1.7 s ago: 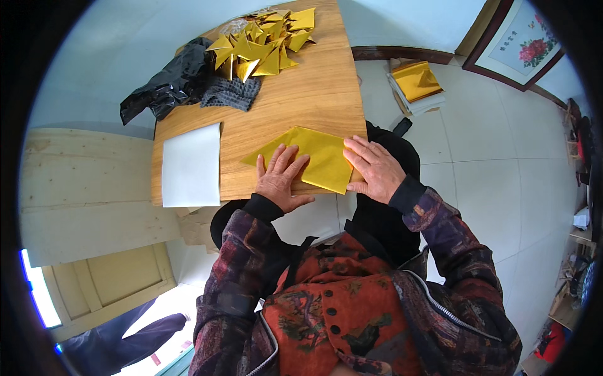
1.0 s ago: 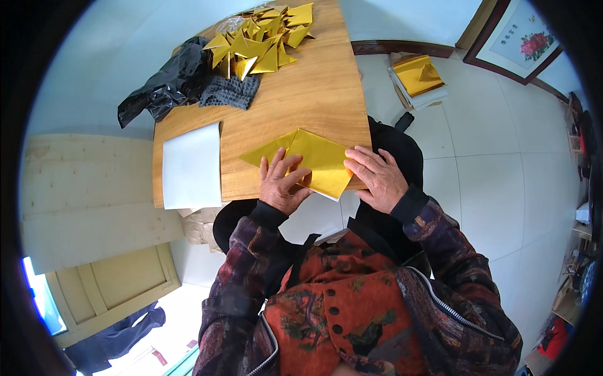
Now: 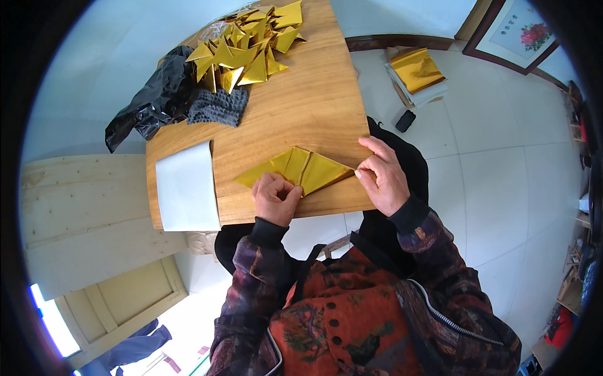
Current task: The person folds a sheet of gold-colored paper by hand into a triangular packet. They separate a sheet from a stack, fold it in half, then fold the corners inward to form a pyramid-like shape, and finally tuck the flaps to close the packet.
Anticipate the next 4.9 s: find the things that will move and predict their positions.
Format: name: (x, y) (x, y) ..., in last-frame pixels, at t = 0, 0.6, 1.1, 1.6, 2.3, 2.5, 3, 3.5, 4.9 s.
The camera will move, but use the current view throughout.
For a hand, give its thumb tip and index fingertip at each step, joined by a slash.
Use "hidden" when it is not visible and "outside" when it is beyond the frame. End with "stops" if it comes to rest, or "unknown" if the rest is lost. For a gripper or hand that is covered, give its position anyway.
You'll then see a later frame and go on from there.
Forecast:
left hand: (299, 190)/(292, 195) (299, 199)/(292, 201) (297, 202)/(291, 203) (297, 203)/(290, 204) (299, 202)/(293, 205) (299, 202)/(293, 204) (297, 201)/(289, 202) (295, 202)/(287, 203) (299, 199)/(292, 201)
right hand: (361, 171)/(366, 171) (358, 174)/(366, 174) (359, 176)/(365, 176) (363, 175)/(369, 175) (363, 175)/(369, 175) (364, 174)/(370, 174) (320, 223)/(316, 182) (316, 229)/(314, 184) (326, 219)/(308, 189)

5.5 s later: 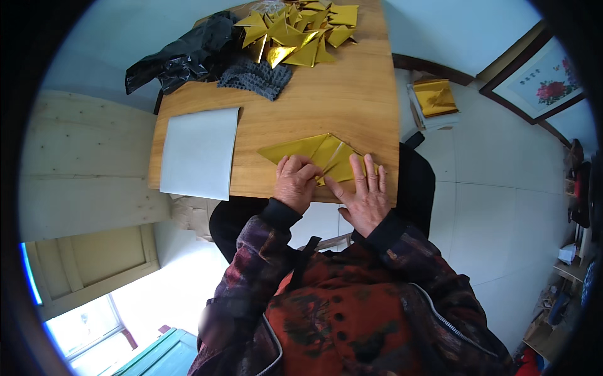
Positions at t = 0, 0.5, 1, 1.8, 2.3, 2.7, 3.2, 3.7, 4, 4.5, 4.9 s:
left hand: (313, 181)/(320, 174) (312, 179)/(319, 172) (314, 177)/(320, 172) (313, 178)/(319, 172) (312, 178)/(318, 172) (312, 175)/(317, 171) (310, 178)/(318, 171) (311, 175)/(320, 172) (312, 174)/(320, 171) (299, 147)/(301, 136) (300, 151)/(299, 143)
right hand: (343, 209)/(326, 178) (366, 207)/(368, 167) (390, 201)/(405, 166) (328, 180)/(338, 148) (345, 174)/(361, 142) (396, 169)/(405, 151) (355, 173)/(365, 146) (323, 179)/(337, 142) (353, 172)/(370, 137) (355, 167)/(362, 141) (354, 165)/(356, 139)

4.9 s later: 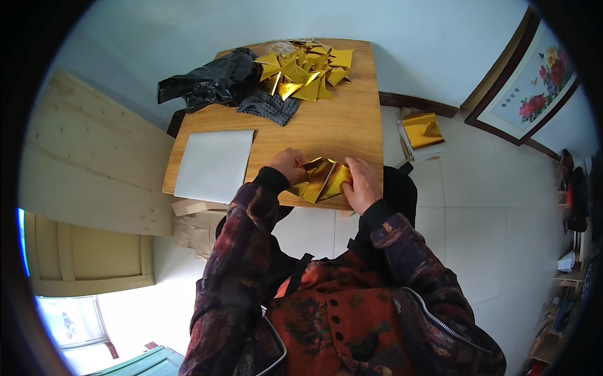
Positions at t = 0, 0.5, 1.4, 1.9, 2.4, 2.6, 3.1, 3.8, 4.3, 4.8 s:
left hand: (302, 170)/(301, 163) (310, 209)/(313, 203) (310, 185)/(310, 180) stops
right hand: (347, 182)/(348, 159) (354, 188)/(350, 181) (350, 219)/(343, 186) (349, 222)/(342, 190) (338, 225)/(336, 188) (335, 224)/(332, 189) (337, 226)/(331, 192) (336, 225)/(328, 193) (335, 222)/(328, 194) (336, 218)/(328, 193)

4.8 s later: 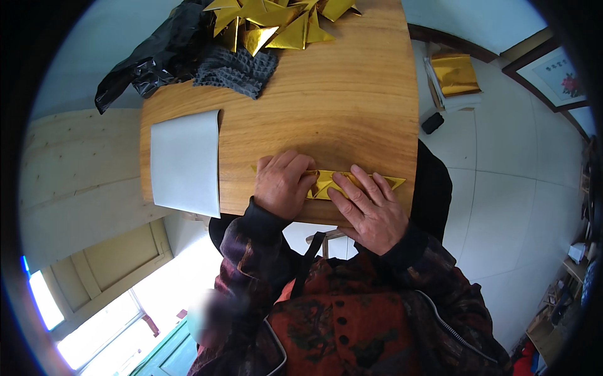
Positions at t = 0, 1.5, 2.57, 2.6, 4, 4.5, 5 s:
gold foil paper sheet: (326, 184) (330, 168) (330, 168) (331, 169) (348, 171) (327, 166) (325, 167)
left hand: (312, 178)/(310, 172) (344, 216)/(327, 166) (343, 215)/(345, 178) (344, 215)/(346, 179) (350, 206)/(333, 163) (331, 192)/(335, 167) (328, 196)/(335, 171)
right hand: (345, 222)/(334, 193) (348, 208)/(334, 176) (332, 219)/(334, 168) (335, 219)/(338, 168) (357, 211)/(366, 161) (363, 240)/(357, 218) (362, 212)/(348, 201)

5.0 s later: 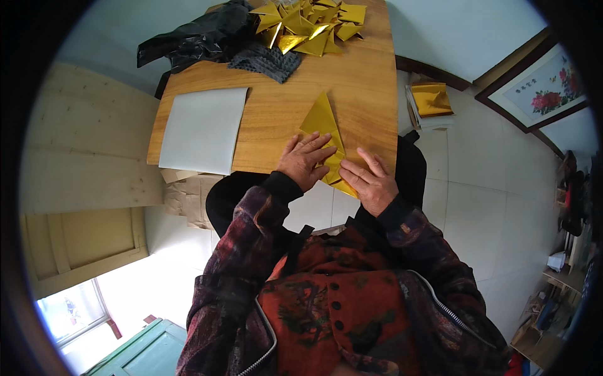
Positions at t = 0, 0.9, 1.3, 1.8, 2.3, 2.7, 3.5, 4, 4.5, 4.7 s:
left hand: (325, 170)/(332, 150) (317, 172)/(330, 143) (313, 168)/(329, 144) (308, 169)/(333, 149) (312, 170)/(334, 152) (316, 167)/(334, 150) (315, 165)/(337, 151) (323, 172)/(336, 150) (318, 165)/(337, 149) (318, 164)/(336, 150)
right hand: (354, 184)/(343, 172) (344, 156)/(349, 160) (342, 153)/(348, 152) (344, 151)/(350, 148) (344, 150)/(350, 147) (344, 149)/(349, 147) (341, 164)/(344, 157) (336, 193)/(327, 171) (344, 175)/(348, 152) (346, 162)/(350, 147)

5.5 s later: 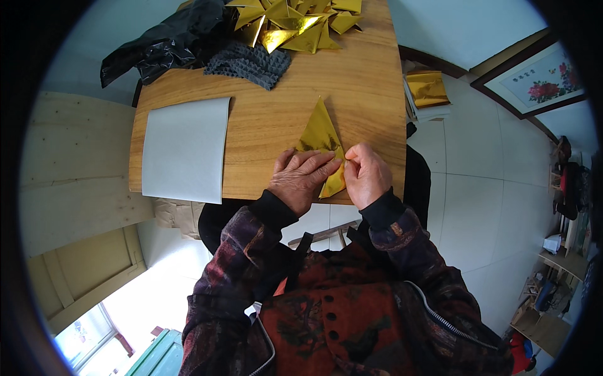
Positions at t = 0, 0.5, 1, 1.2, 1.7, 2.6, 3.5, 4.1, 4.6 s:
right hand: (348, 163)/(350, 156) (348, 162)/(352, 158) (348, 162)/(351, 159) (347, 162)/(351, 159) (346, 161)/(351, 159) (336, 208)/(326, 184) (334, 204)/(325, 181) (336, 205)/(324, 181) (331, 211)/(316, 183)

